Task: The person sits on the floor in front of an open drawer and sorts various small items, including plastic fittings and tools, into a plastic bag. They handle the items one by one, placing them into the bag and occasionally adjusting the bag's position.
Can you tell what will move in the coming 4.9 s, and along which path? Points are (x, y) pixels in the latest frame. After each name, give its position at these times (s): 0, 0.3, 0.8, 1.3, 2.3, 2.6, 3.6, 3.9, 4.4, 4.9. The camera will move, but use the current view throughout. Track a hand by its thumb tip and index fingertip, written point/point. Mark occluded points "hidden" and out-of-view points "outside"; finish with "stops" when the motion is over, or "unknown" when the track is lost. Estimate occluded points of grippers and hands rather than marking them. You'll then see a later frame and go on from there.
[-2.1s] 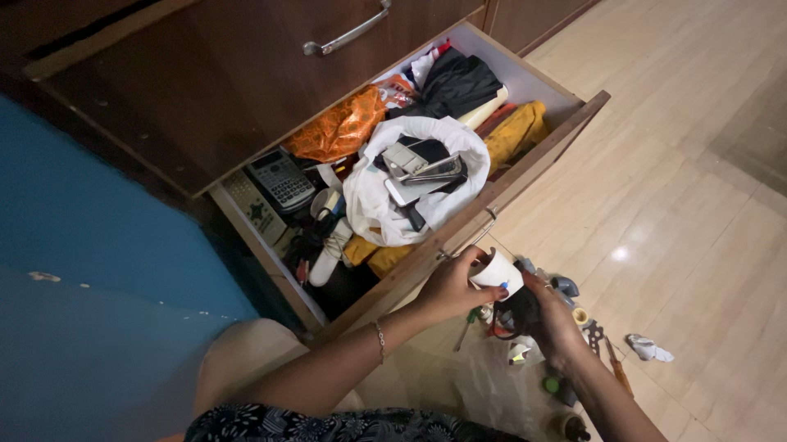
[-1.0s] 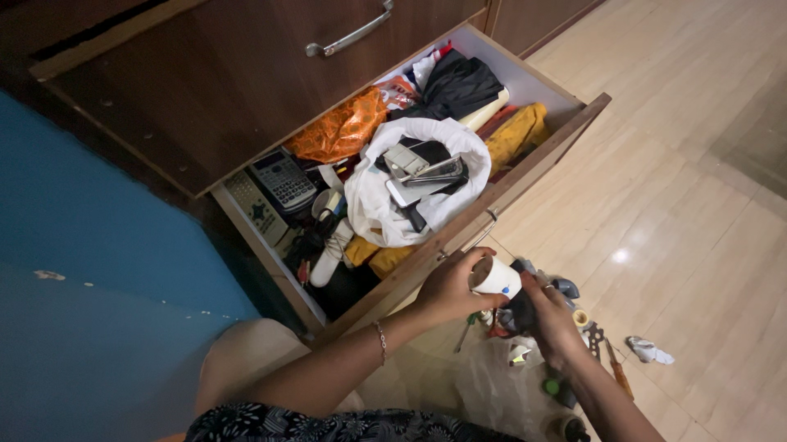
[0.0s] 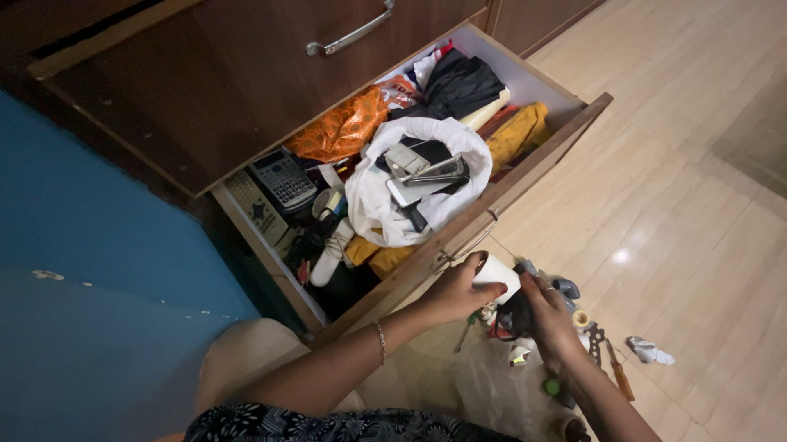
white cup-shaped plastic fitting with blue mark: (497, 276) (495, 277) (497, 278) (498, 262) (480, 269) (481, 270) (490, 302) (484, 291) (485, 291) (494, 269)
black wiping cloth: (514, 314) (513, 316) (518, 312) (523, 301) (497, 292) (498, 297) (506, 289) (496, 299) (500, 305) (524, 292)
left hand: (502, 292)/(487, 263) (498, 292)/(490, 259) (502, 299)/(489, 256) (495, 271)/(477, 244) (479, 253)/(481, 270) (477, 255)/(478, 278) (497, 329)/(487, 276) (487, 311)/(491, 275) (475, 304)/(494, 263) (494, 290)/(495, 248)
right hand: (527, 276)/(512, 278) (525, 279)/(512, 279) (526, 274)/(514, 273) (516, 282)/(523, 273) (504, 312)/(486, 278) (499, 317)/(487, 286) (507, 297)/(509, 276) (488, 313)/(488, 295) (483, 314)/(484, 292) (507, 293)/(515, 284)

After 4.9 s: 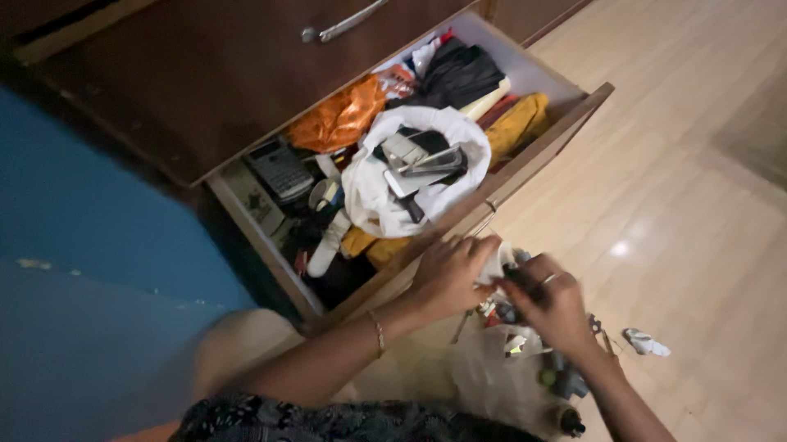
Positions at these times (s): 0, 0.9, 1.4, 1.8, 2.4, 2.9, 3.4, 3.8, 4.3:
white cup-shaped plastic fitting with blue mark: (494, 263) (306, 198) (304, 211) (305, 209) (299, 197) stops
black wiping cloth: (524, 286) (571, 273) (563, 282) (558, 281) (563, 278) (618, 298) (650, 340) (621, 380) hidden
left hand: (494, 284)/(495, 242) (324, 200)/(296, 186) (309, 202)/(293, 197) (298, 216)/(292, 201) (383, 162)/(379, 151) (467, 250)/(487, 235) (467, 257)/(489, 240) (461, 258)/(479, 243) (462, 259)/(476, 247)
right hand: (506, 288)/(515, 278) (563, 256)/(560, 256) (554, 265)/(553, 264) (548, 268)/(547, 267) (556, 263)/(554, 255) (631, 276)/(612, 278) (654, 319)/(649, 318) (622, 390)/(611, 377) (520, 440)/(522, 428)

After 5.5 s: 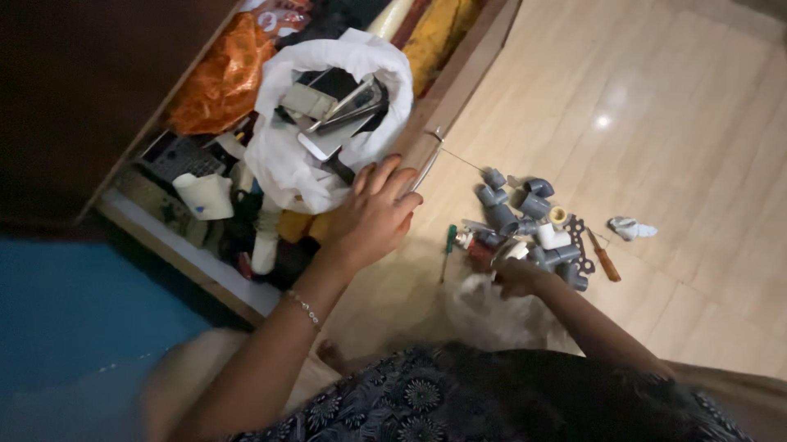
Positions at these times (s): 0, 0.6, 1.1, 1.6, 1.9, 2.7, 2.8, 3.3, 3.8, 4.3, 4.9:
black wiping cloth: hidden hidden hidden hidden hidden hidden hidden (509, 228) (485, 221) (461, 229) (468, 234)
white and metal stapler: (510, 254) (496, 267) (502, 264) (507, 260) (511, 252) (490, 256) (488, 255) (328, 275) (345, 257) (330, 269) (318, 259)
clear plastic bag: (494, 314) (494, 314) (499, 330) (464, 312) stops
left hand: (410, 213)/(415, 201) (406, 218)/(411, 208) (407, 215)/(412, 203) (410, 214)/(414, 202) (410, 213)/(413, 201) (408, 216)/(414, 203) (410, 214)/(416, 203) (461, 213)/(451, 175) (442, 220)/(432, 200) (454, 236)/(452, 215) (460, 231)/(459, 205)
right hand: (505, 294)/(499, 284) (500, 286)/(492, 278) (535, 333)/(520, 304) (529, 258)/(518, 243) (530, 265)/(509, 243) (516, 265)/(511, 254) (522, 266)/(523, 258) (483, 243)/(487, 233) (468, 225)/(472, 192) (458, 237)/(459, 198) (470, 224)/(469, 189)

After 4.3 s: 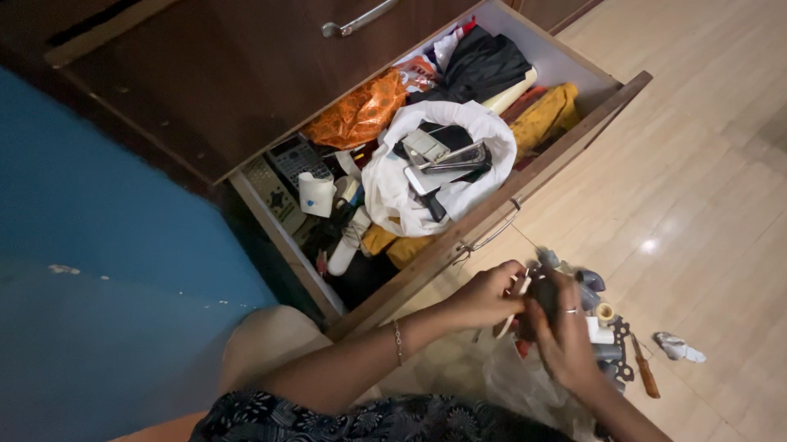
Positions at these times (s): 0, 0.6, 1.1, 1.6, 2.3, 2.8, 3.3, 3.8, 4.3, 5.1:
black wiping cloth: (541, 297) (545, 304) (531, 305) (547, 300) (586, 282) (592, 286) (584, 279) (568, 283) (529, 308) (581, 282)
white and metal stapler: (513, 300) (533, 289) (527, 269) (524, 268) (532, 277) (526, 302) (529, 313) (506, 295) (512, 277) (515, 277)
left hand: (523, 301)/(525, 280) (533, 297)/(537, 273) (518, 267)/(517, 252) (509, 261)/(507, 252) (519, 269)/(496, 272) (517, 295)/(494, 301) (521, 298)/(517, 303) (504, 252)/(509, 251) (504, 244)/(496, 229) (513, 280)/(493, 249)
right hand: (535, 303)/(548, 267) (550, 294)/(558, 261) (541, 289)/(535, 274) (563, 275)/(552, 270) (582, 265)/(575, 273) (589, 261)/(578, 281) (590, 255)/(575, 262) (574, 261)/(562, 259) (510, 316)/(509, 300) (566, 289)/(564, 275)

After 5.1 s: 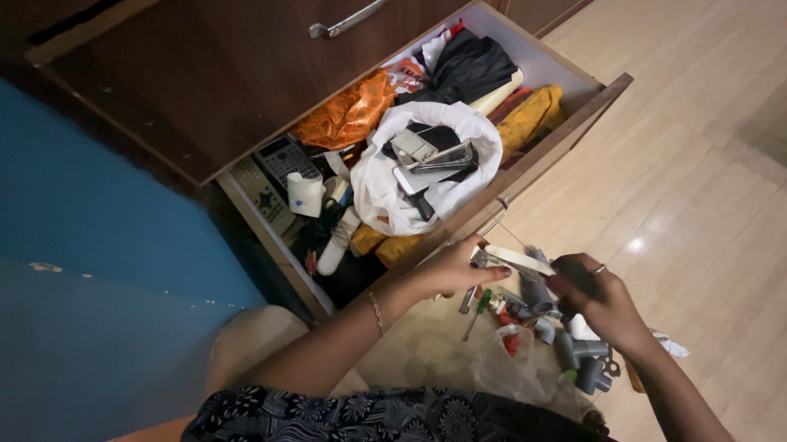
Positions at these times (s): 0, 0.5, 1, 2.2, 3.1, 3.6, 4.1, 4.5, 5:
black wiping cloth: (571, 277) (575, 279) (567, 275) (546, 279) (506, 308) (482, 327) (490, 324) (526, 310) (532, 299)
white and metal stapler: (498, 263) (509, 302) (504, 277) (506, 285) (494, 261) (492, 256) (501, 254) (495, 261) (501, 295)
left hand: (504, 276)/(485, 246) (516, 300)/(507, 319) (507, 266)/(502, 291) (510, 273)/(497, 302) (496, 254)/(495, 272) (495, 250)/(493, 273) (501, 253)/(498, 272) (499, 257)/(487, 269) (510, 297)/(493, 289)
right hand: (556, 284)/(554, 271) (563, 274)/(558, 265) (561, 262)/(581, 258) (551, 274)/(556, 259) (505, 311)/(506, 290) (487, 353)/(454, 321) (491, 350)/(464, 321) (522, 331)/(494, 299) (528, 313)/(520, 280)

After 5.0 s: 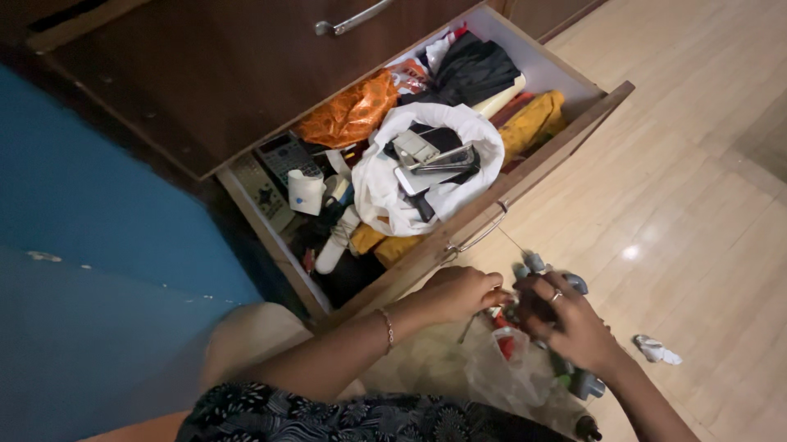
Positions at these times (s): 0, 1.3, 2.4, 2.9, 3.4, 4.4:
black wiping cloth: (531, 303) (496, 341) (538, 320) (486, 246) (431, 208) (550, 154)
white and metal stapler: (499, 298) (499, 307) (523, 262) (453, 216) (419, 189) hidden
white plastic bag of old phones: (427, 167) (427, 167) (427, 167) (429, 170) (432, 168) (449, 173)
left hand: (509, 300)/(491, 292) (513, 291)/(506, 283) (422, 165)/(408, 161) (382, 196)/(380, 194) (409, 194)/(408, 179) (404, 149)/(396, 135)
right hand: (527, 316)/(519, 284) (471, 331)/(482, 327) (521, 297)/(533, 309) (460, 256)/(485, 241) (408, 219)/(428, 189) (552, 152)/(553, 146)

